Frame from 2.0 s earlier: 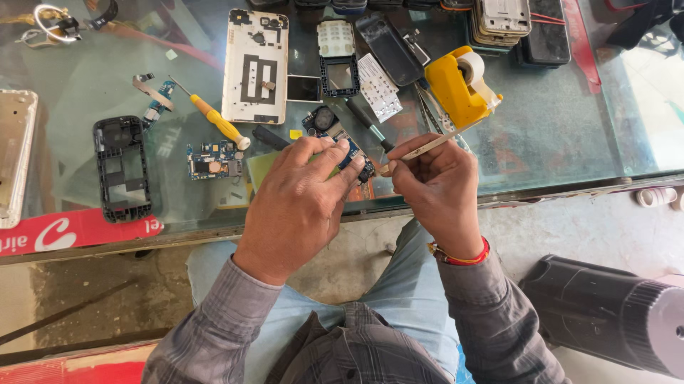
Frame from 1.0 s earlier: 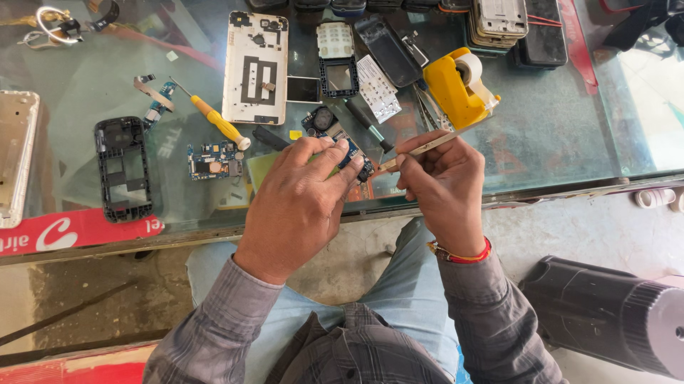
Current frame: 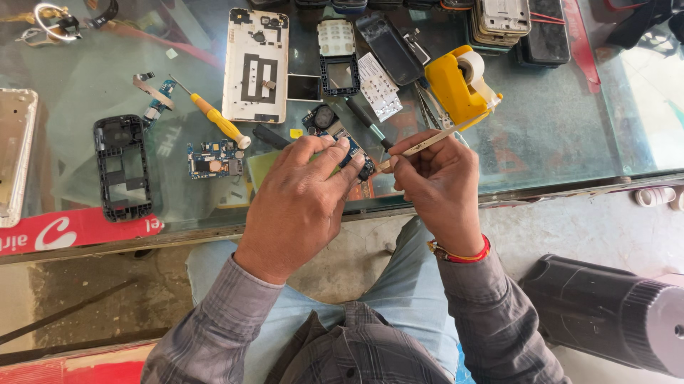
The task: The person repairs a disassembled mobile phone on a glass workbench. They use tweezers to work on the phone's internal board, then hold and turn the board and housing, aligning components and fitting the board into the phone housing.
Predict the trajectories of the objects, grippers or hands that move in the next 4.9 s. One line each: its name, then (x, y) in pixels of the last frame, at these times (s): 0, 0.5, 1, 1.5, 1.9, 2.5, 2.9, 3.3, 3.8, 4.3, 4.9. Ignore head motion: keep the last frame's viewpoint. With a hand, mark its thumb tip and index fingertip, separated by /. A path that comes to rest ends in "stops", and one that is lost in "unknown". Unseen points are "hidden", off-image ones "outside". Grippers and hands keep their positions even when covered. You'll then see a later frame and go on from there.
right hand: (397, 158)/(397, 148) (395, 159)/(397, 149) (401, 159)/(398, 148) (390, 164)/(390, 155) (395, 159)/(395, 148) (394, 157)/(394, 148) (393, 162)/(391, 155) (387, 173)/(386, 164) (394, 161)/(396, 152) (395, 160)/(396, 152) (391, 162)/(391, 155)

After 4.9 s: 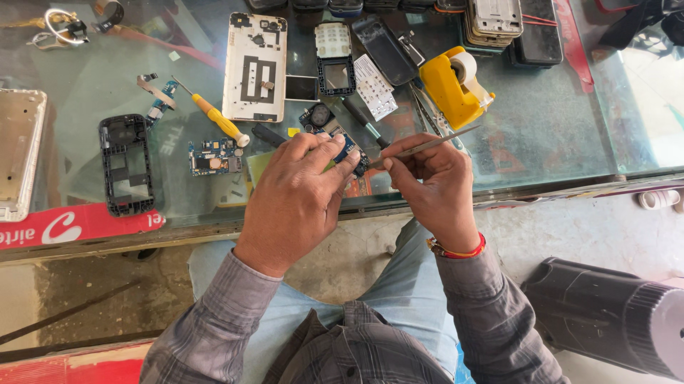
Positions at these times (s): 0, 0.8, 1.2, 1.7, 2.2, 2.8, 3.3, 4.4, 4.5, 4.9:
metal tweezers: (423, 146) (422, 160) (417, 170) (416, 168) (417, 164) stops
right hand: (387, 160)/(387, 153) (389, 164)/(386, 162) (392, 165)/(382, 167) (391, 162)/(380, 165) (395, 162)/(382, 163) (390, 161)/(383, 163) (393, 164)/(383, 163) (394, 160)/(385, 160) (390, 161)/(382, 162) (392, 164)/(384, 166)

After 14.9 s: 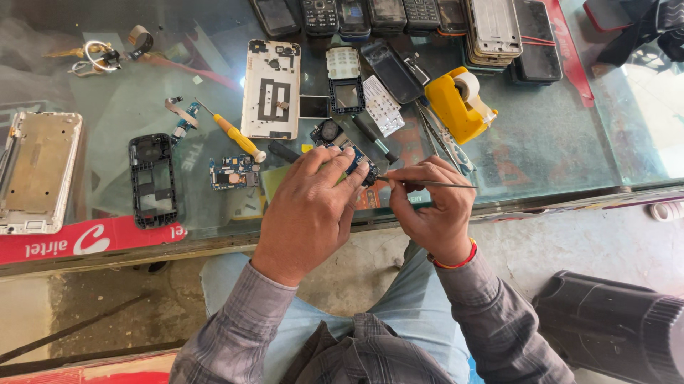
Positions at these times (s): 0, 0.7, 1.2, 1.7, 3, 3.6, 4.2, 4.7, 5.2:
metal tweezers: (426, 182) (428, 180) (425, 185) (427, 182) (429, 181) (427, 182) (427, 179) (428, 181) (433, 165)
right hand: (396, 180)/(393, 172) (398, 176)/(395, 169) (396, 180)/(391, 173) (397, 178)/(394, 169) (400, 176)/(394, 169) (396, 177)/(393, 169) (399, 175)/(395, 168) (396, 178)/(392, 169) (401, 170)/(403, 161)

